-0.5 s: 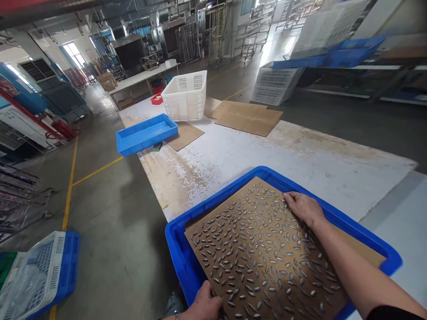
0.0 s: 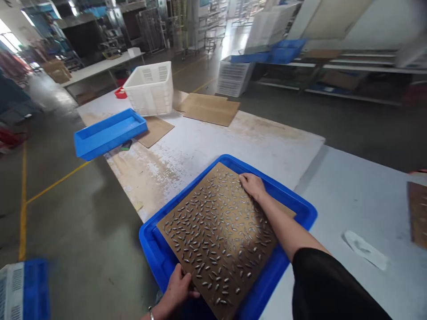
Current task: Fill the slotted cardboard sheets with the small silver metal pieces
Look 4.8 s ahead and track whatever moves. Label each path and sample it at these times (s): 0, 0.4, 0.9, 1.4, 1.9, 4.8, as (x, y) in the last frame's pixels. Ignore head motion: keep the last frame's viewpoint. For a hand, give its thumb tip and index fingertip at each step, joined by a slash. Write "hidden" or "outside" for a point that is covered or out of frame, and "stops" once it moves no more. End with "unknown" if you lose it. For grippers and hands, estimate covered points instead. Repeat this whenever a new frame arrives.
cardboard sheet with silver pieces: (219, 233) (219, 234) (221, 232) (222, 230) (226, 228) (212, 234)
left hand: (196, 272)/(191, 273) (197, 268)/(190, 269) (197, 264)/(188, 270) (196, 266)/(187, 268) (197, 263)/(190, 265) outside
right hand: (240, 176)/(237, 178) (242, 176)/(238, 177) (243, 177)/(240, 177) (246, 177)/(245, 174) (247, 280)/(242, 278) (201, 316)/(201, 315)

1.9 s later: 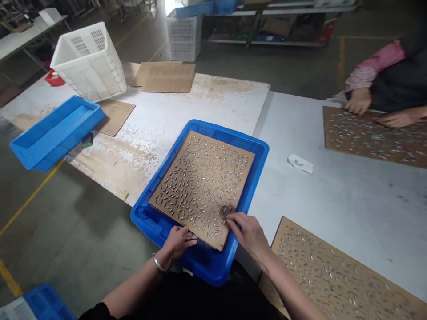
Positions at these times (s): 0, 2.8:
cardboard sheet with silver pieces: (204, 186) (193, 194)
left hand: (190, 224)/(185, 228) (190, 297)/(193, 273)
right hand: (229, 218)/(226, 219) (199, 258)/(199, 258)

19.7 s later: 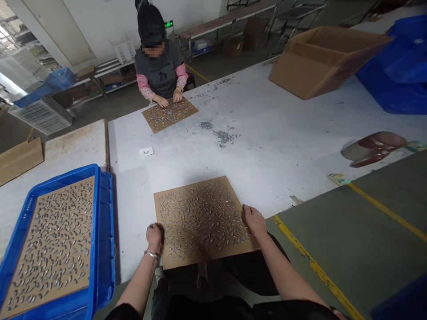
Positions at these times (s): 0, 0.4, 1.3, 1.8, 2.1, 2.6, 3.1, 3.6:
cardboard sheet with silver pieces: (202, 220) (204, 223) (162, 219) (122, 215) (86, 240) (76, 245) (72, 246) (78, 248)

